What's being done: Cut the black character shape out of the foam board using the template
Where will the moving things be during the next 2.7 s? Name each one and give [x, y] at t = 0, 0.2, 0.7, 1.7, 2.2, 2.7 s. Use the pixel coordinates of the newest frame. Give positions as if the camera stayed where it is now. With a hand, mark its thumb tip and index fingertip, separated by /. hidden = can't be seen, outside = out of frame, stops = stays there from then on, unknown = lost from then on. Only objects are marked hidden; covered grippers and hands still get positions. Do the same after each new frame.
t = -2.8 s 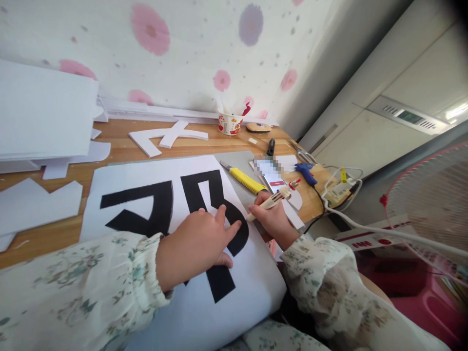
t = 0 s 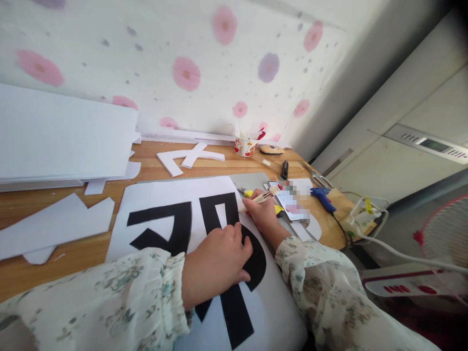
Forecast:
cream-colored pen: [260, 198] [259, 196] [260, 192] [256, 189] stops
right hand: [243, 199]/[252, 204] [243, 198]/[251, 203] [243, 195]/[250, 199] [241, 189]/[248, 193] [240, 185]/[248, 190] [241, 183]/[249, 188]

